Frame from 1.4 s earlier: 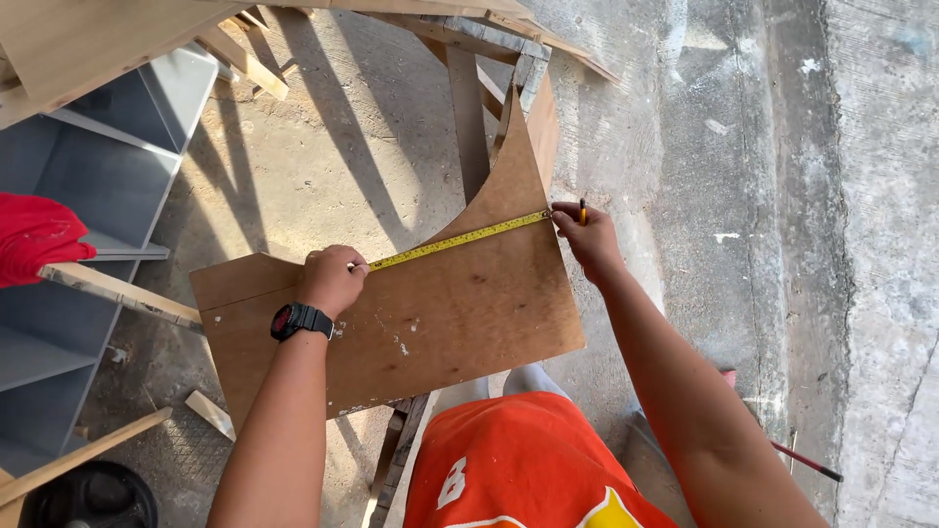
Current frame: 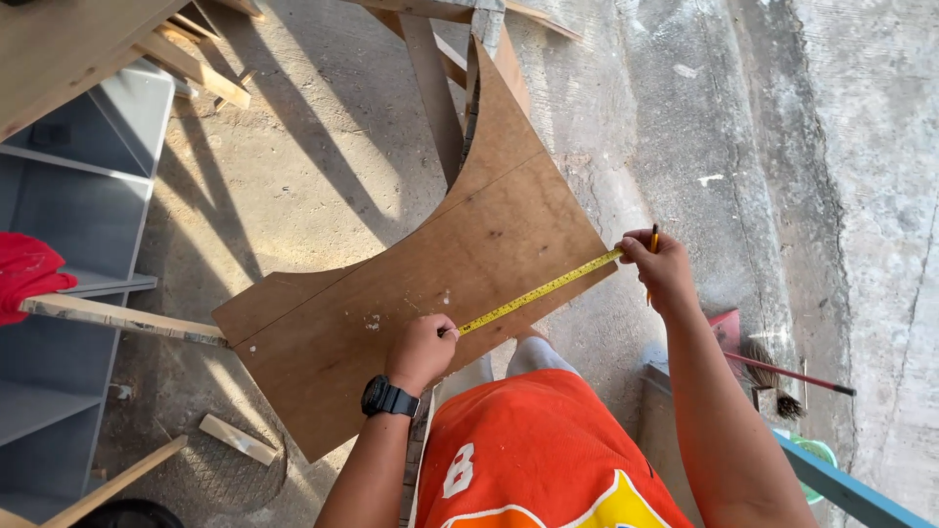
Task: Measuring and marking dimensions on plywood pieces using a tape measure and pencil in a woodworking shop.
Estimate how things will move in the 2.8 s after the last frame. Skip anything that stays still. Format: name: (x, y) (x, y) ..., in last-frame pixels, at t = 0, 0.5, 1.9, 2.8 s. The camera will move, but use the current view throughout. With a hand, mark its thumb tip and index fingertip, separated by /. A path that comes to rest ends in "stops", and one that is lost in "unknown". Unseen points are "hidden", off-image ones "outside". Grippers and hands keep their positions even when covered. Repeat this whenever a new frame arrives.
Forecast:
yellow tape measure: (528, 298) (535, 321) (711, 28) outside
orange pencil: (653, 246) (643, 264) (771, 77) hidden
left hand: (452, 335)/(457, 337) (456, 368)/(461, 368) (724, 61)/(726, 67) outside
right hand: (624, 239)/(626, 235) (619, 262)/(619, 258) (747, 82)/(726, 84) outside

